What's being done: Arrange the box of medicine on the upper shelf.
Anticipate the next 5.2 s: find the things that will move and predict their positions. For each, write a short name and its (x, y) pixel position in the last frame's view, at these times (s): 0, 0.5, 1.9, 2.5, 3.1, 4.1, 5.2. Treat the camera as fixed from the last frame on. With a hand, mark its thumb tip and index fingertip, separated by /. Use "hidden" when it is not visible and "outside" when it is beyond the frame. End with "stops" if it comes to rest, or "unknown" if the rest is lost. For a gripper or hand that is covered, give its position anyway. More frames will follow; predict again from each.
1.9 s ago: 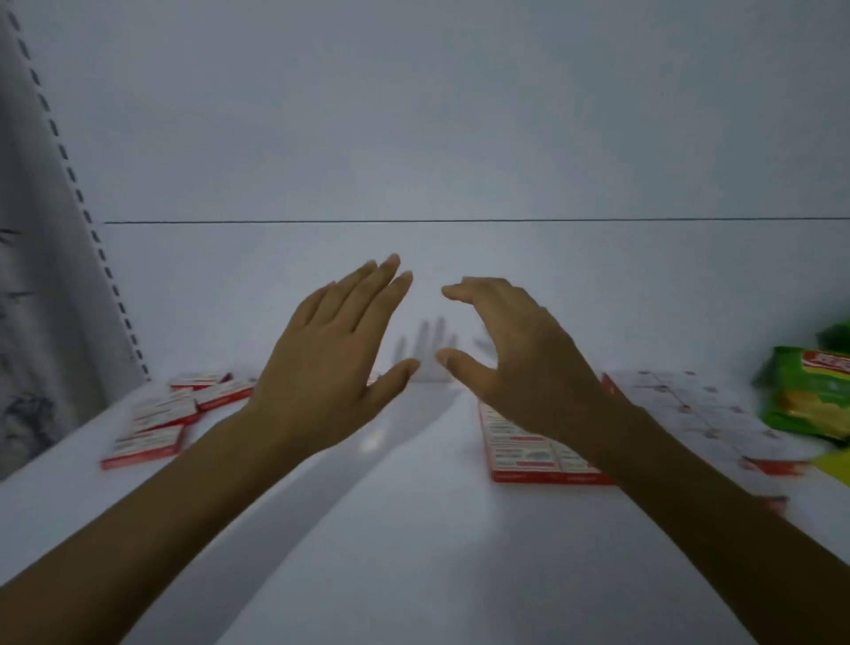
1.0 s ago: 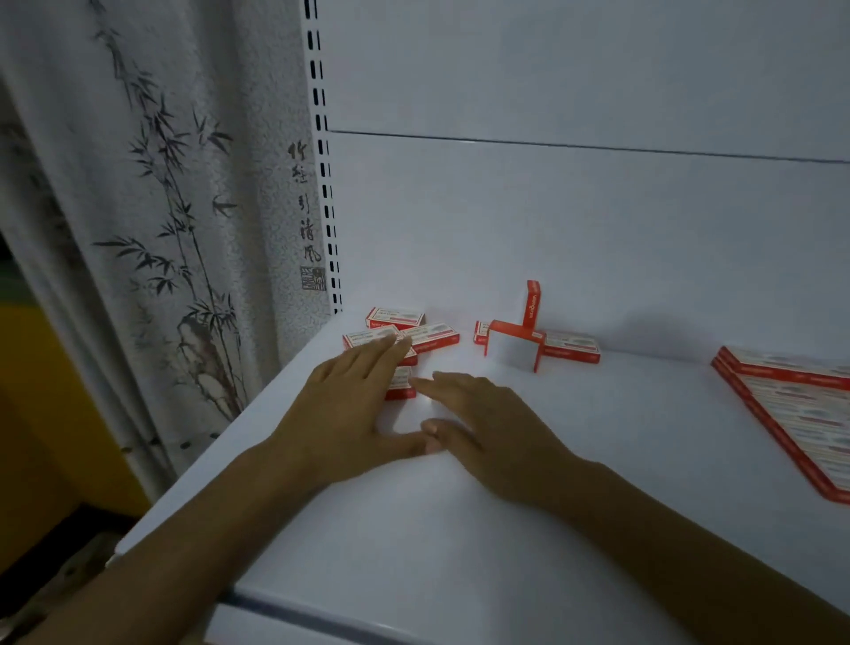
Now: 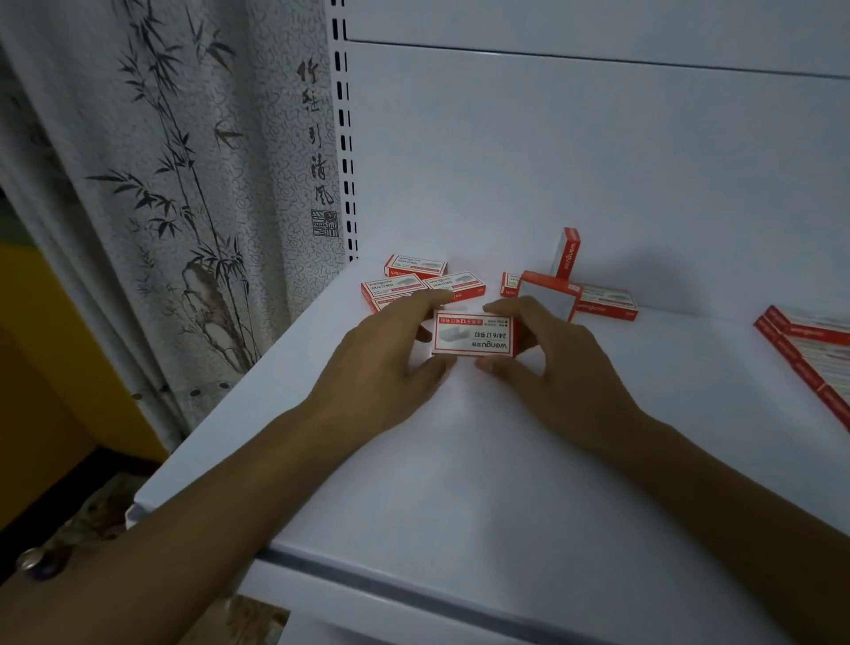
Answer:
red and white staple box: (473, 335) (591, 203) outside outside outside outside outside
white paper clip box with red sides: (547, 295) (547, 295) (547, 295) (547, 295) (547, 295) (547, 295) (567, 318)
left hand: (455, 357)/(456, 293) (542, 240)/(518, 148) outside outside outside outside (549, 351)/(531, 277)
right hand: (475, 356)/(485, 305) (573, 248)/(593, 179) outside outside outside/(842, 327) outside (590, 334)/(584, 309)

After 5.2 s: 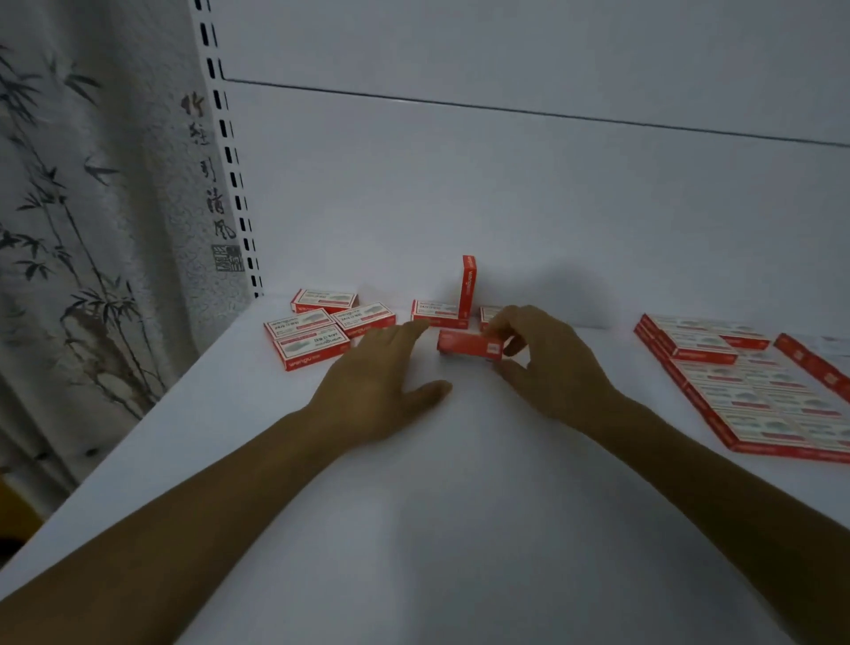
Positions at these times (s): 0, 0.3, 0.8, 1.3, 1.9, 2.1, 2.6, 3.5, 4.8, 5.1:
white paper clip box with red sides: (470, 344) (466, 362) (478, 353) (602, 341) outside outside outside outside outside outside
left hand: (452, 381)/(432, 309) (455, 388)/(435, 333) (452, 377)/(442, 318) (588, 349)/(571, 338) outside outside outside outside (813, 494)/(712, 386) (563, 445)/(518, 347)
right hand: (491, 358)/(483, 336) (488, 371)/(493, 327) (493, 374)/(496, 328) (628, 372)/(626, 302) outside outside outside outside (821, 446)/(757, 381) (569, 424)/(543, 363)

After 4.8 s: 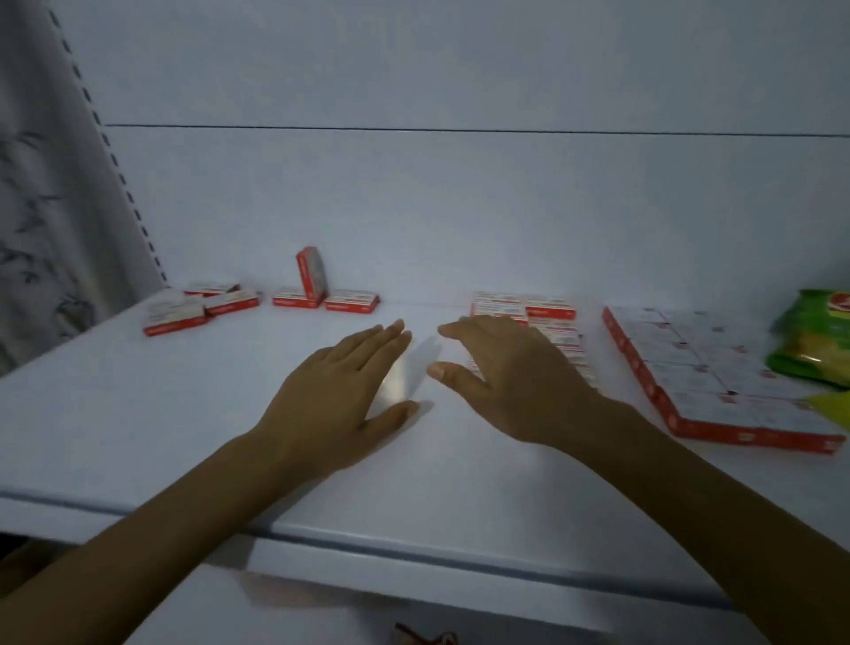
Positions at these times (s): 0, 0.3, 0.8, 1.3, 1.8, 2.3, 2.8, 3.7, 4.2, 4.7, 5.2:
red and white staple box: (352, 302) (352, 302) (346, 299) (318, 348) (311, 325) (296, 316) (449, 335) (600, 327) (560, 333) (548, 327) (541, 316)
left hand: (425, 399)/(411, 329) (269, 371)/(271, 304) (261, 341)/(269, 296) (275, 354)/(287, 316) (274, 338)/(281, 297) (258, 335)/(252, 282) (419, 374)/(425, 292) (573, 398)/(550, 343) (563, 381)/(551, 341) (557, 387)/(542, 356) (559, 386)/(545, 353)
right hand: (429, 361)/(435, 322) (273, 355)/(292, 316) (307, 318)/(339, 290) (285, 344)/(310, 313) (275, 338)/(299, 302) (258, 334)/(289, 292) (429, 363)/(452, 306) (595, 343)/(612, 299) (552, 337)/(556, 315) (553, 337)/(544, 329) (542, 332)/(533, 310)

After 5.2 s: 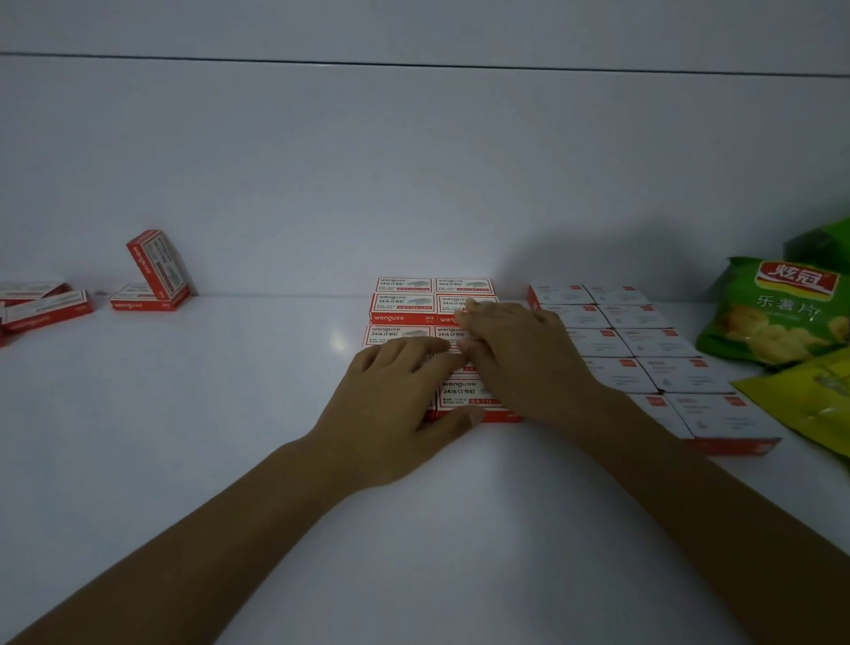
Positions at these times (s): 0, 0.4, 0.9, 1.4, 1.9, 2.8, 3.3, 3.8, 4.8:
red and white staple box: outside outside outside outside outside (11, 365) outside outside outside
left hand: (476, 406)/(465, 358) (477, 399)/(467, 358) (465, 354)/(452, 319) (503, 346)/(460, 244) (155, 390)/(133, 267) outside outside outside outside
right hand: (460, 331)/(452, 301) (459, 331)/(451, 301) (449, 322)/(460, 263) (490, 268)/(514, 205) (121, 293)/(157, 223) outside outside outside outside

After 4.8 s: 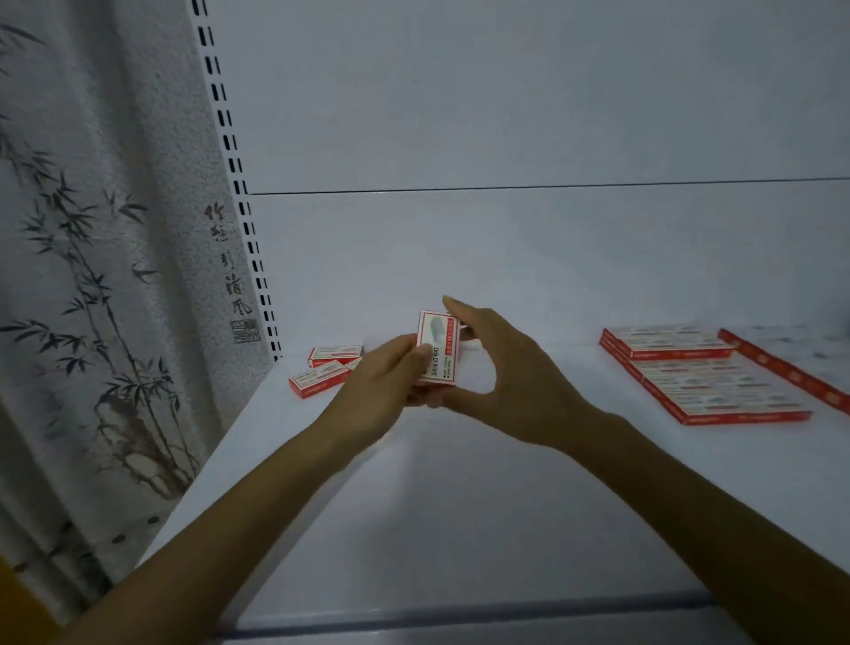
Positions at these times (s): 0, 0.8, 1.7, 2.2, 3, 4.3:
red and white staple box: (437, 348) (733, 379) (689, 373) (676, 360) stops
left hand: (428, 337)/(446, 331) (730, 379)/(749, 364) (721, 415)/(650, 338) (721, 414)/(651, 342) (648, 396)/(613, 333) (435, 371)/(423, 323)
right hand: (425, 391)/(443, 293) (757, 392)/(732, 342) (722, 397)/(693, 379) (725, 384)/(678, 366) (672, 365)/(652, 301) (443, 319)/(460, 315)

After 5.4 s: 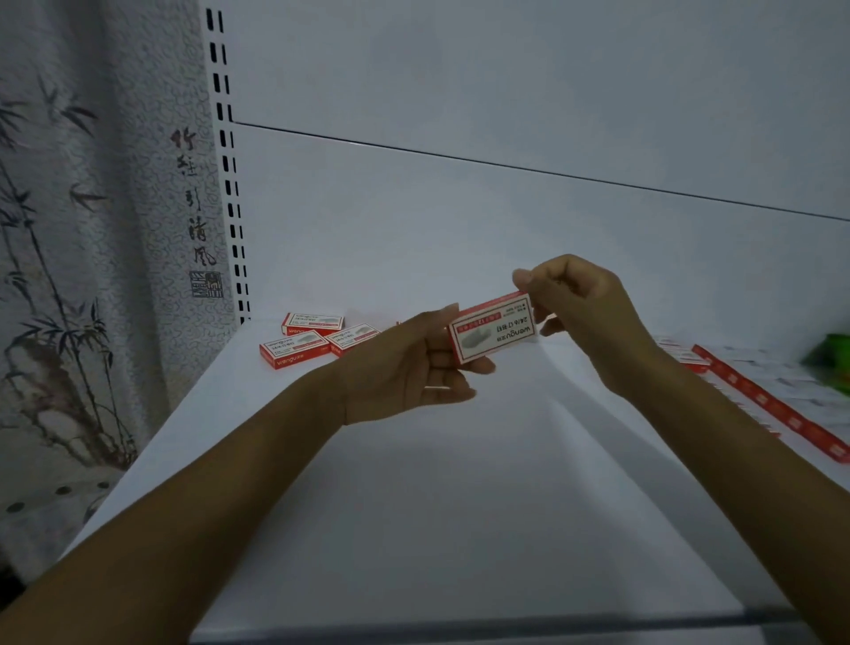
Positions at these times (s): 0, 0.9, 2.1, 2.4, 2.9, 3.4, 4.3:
red and white staple box: (493, 328) (537, 286) (752, 364) (741, 400) (739, 389) (727, 377) (747, 375)
left hand: (455, 311)/(492, 337) (460, 320)/(468, 319) (736, 408)/(689, 314) (740, 422)/(706, 341) (748, 426)/(683, 361) (738, 424)/(672, 378) (744, 413)/(692, 343)
right hand: (522, 266)/(530, 294) (535, 266)/(525, 266) (729, 383)/(727, 351) (732, 418)/(711, 373) (734, 401)/(706, 377) (718, 390)/(694, 370) (735, 375)/(722, 321)

